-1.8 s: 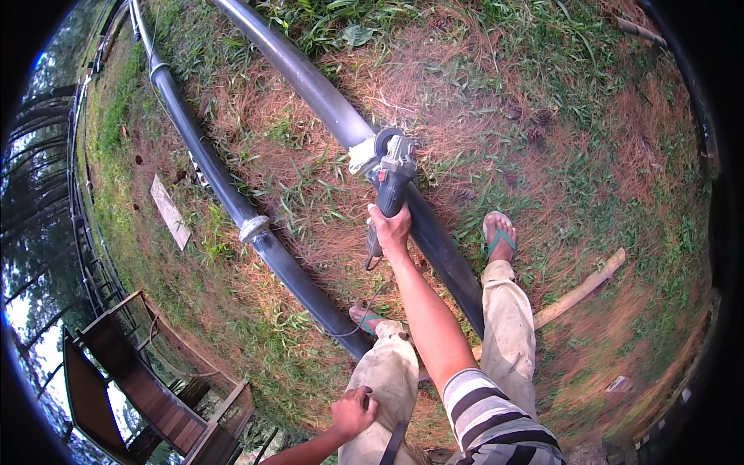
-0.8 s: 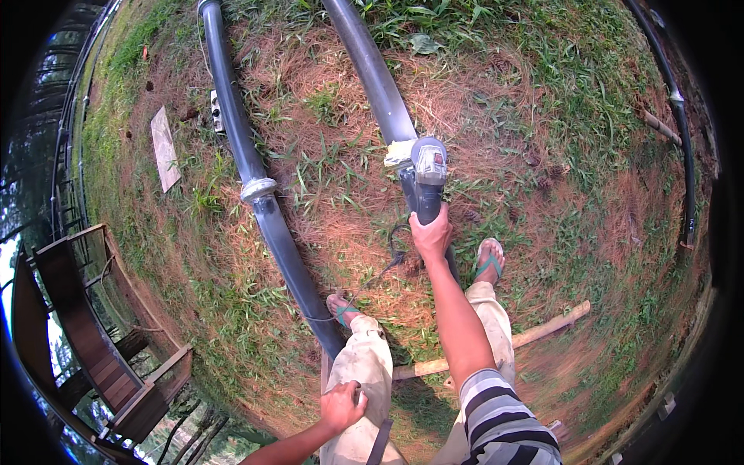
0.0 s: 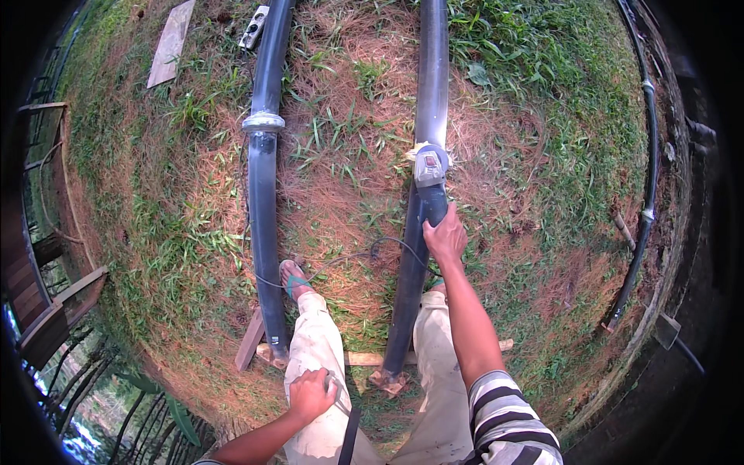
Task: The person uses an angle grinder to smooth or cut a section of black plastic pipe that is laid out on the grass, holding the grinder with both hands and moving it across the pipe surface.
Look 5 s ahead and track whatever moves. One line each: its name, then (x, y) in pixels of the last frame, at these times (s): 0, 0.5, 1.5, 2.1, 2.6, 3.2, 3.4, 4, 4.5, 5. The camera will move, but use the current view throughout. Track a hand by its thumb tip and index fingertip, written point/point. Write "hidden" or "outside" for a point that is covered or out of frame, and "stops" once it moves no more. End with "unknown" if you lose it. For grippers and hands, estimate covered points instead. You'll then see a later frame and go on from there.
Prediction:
corded angle grinder: (432, 193) (441, 186) (445, 169) (441, 161) (437, 156) (438, 158) (447, 161) (462, 175) (446, 178) (441, 175)
left hand: (335, 384)/(327, 377) (345, 389)/(338, 382) (370, 310)/(368, 309) (349, 299)/(349, 300) (345, 297)/(344, 296) (344, 297)/(344, 297) (343, 295)/(343, 296) (353, 295)/(351, 295) stops
right hand: (431, 220)/(452, 207) (436, 218)/(458, 203) (447, 198)/(467, 174) (447, 187)/(466, 159) (441, 180)/(461, 155) (445, 186)/(464, 160) (453, 187)/(470, 160) (470, 206)/(486, 176) (455, 208)/(472, 183) (448, 204)/(465, 178)

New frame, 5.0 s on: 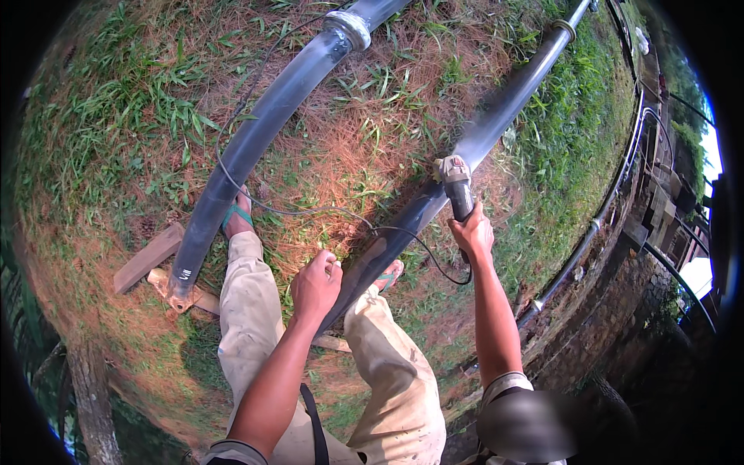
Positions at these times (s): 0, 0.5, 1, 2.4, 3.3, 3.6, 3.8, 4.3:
corded angle grinder: (459, 196) (470, 204) (462, 210) (463, 215) (417, 216) (410, 202) (412, 203) (418, 201)
left hand: (338, 264)/(333, 260) (335, 262)/(330, 259) (339, 264)/(332, 261) (340, 269)/(334, 264) (423, 236)/(394, 223) (412, 213)/(393, 210) (420, 214)/(391, 210) (429, 212)/(414, 220)
right hand: (453, 222)/(475, 211) (462, 229)/(483, 219) (459, 237)/(477, 226) (465, 243)/(483, 227) (418, 243)/(428, 239) (417, 231)/(429, 222) (419, 230)/(428, 225) (422, 221)/(428, 224)

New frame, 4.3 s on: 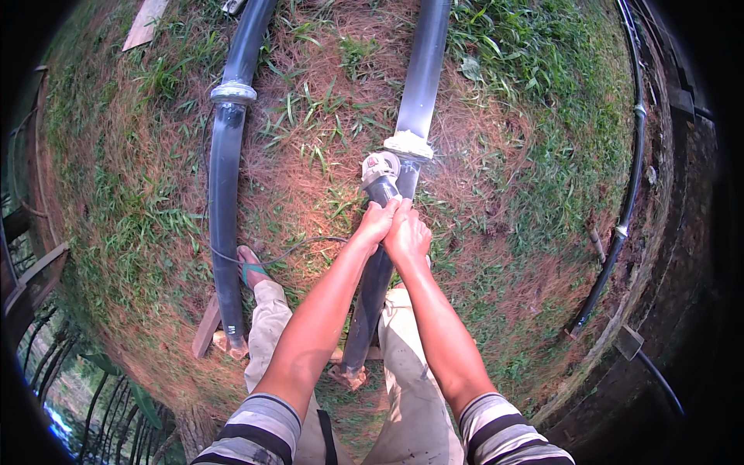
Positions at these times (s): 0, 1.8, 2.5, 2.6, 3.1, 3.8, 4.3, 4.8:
corded angle grinder: (384, 193) (387, 193) (390, 196) (394, 196) (395, 198) (402, 197) stops
left hand: (399, 198)/(396, 212) (405, 197)/(392, 210) (407, 203)/(381, 209) (411, 204)/(382, 209) (413, 205)/(382, 211) (421, 205)/(386, 211) stops
right hand: (392, 213)/(405, 211) (394, 216)/(411, 207) (402, 219)/(414, 209) (405, 220)/(418, 210) (404, 223)/(419, 213) (412, 226)/(426, 214) (413, 227)/(428, 215) (417, 229)/(432, 215)

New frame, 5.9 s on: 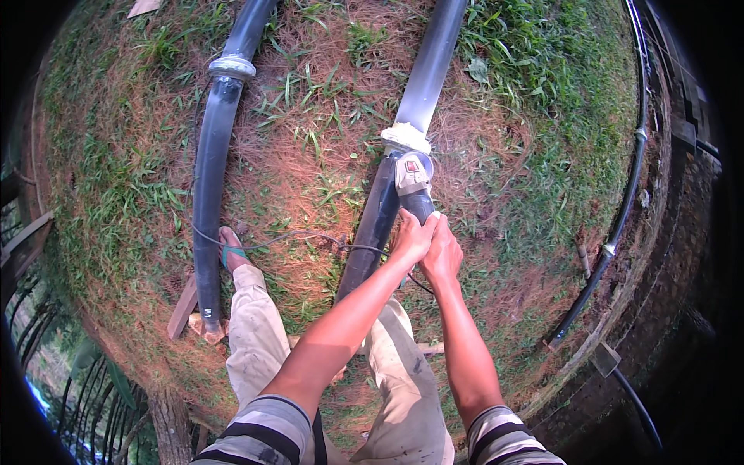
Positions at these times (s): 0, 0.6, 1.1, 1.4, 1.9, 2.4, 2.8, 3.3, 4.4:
corded angle grinder: (416, 200) (411, 196) (414, 198) (415, 196) (413, 205) (394, 195) (389, 193) (383, 190) (415, 186)
left hand: (439, 212)/(396, 210) (433, 212)/(391, 210) (433, 216)/(393, 209) (434, 216)/(394, 208) (309, 346)/(302, 323) (265, 388)/(259, 373) (260, 386)/(254, 370) (255, 384)/(249, 367) (268, 374)/(261, 359)
right hand: (427, 227)/(438, 222) (419, 227)/(434, 220) (423, 225)/(432, 222) (422, 225)/(431, 221) (393, 218)/(409, 217) (372, 200)/(385, 203) (369, 194)/(379, 201) (362, 189)/(373, 199) (400, 188)/(404, 194)

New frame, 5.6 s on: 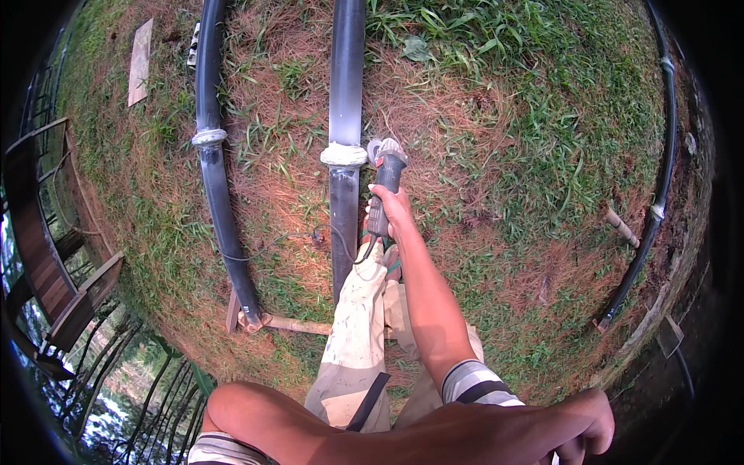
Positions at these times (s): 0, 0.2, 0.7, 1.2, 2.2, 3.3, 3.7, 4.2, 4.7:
corded angle grinder: (386, 183) (396, 183) (395, 174) (393, 177) (390, 184) (392, 202) (375, 215) (362, 214) (356, 213)
left hand: (522, 453)/(565, 409) (495, 361)/(506, 329) (413, 354)/(404, 342) (427, 356)/(419, 346) (429, 356)/(421, 345) (431, 359)/(424, 347) (432, 363)/(425, 352) (427, 368)/(421, 358) (421, 373)/(416, 364)
right hand: (374, 186)/(381, 189) (378, 189)/(387, 190) (384, 189)/(399, 181) unknown

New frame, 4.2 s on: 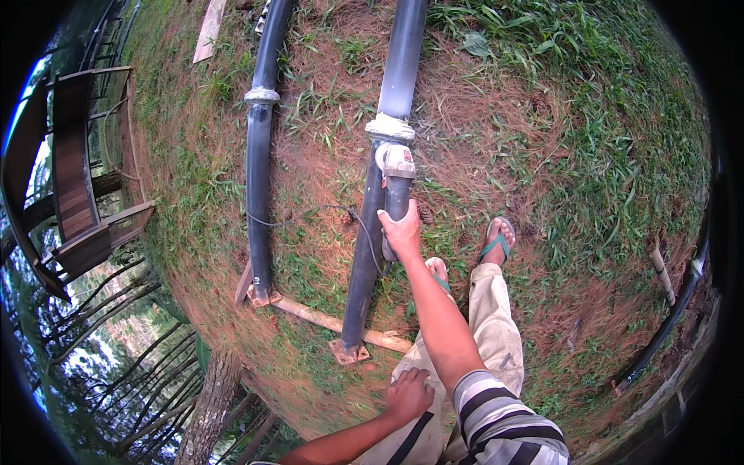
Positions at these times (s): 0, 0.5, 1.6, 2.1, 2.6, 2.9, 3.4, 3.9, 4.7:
corded angle grinder: (396, 195) (391, 194) (385, 181) (390, 173) (384, 174) (395, 176) stops
left hand: (429, 387)/(426, 374) (421, 391)/(418, 380) (410, 392)/(407, 373) (382, 386)/(377, 368) (365, 369)/(364, 366) (378, 384)/(374, 372) (383, 388)/(379, 374) (381, 388)/(377, 374) (389, 386)/(383, 371)
right hand: (383, 210)/(401, 204) (379, 207)/(397, 201) (368, 178)/(374, 188) (370, 169)/(382, 187) (363, 170)/(375, 188) (385, 167)/(380, 175) (389, 169)/(380, 178) (386, 170)/(377, 177) (395, 163)/(385, 172)

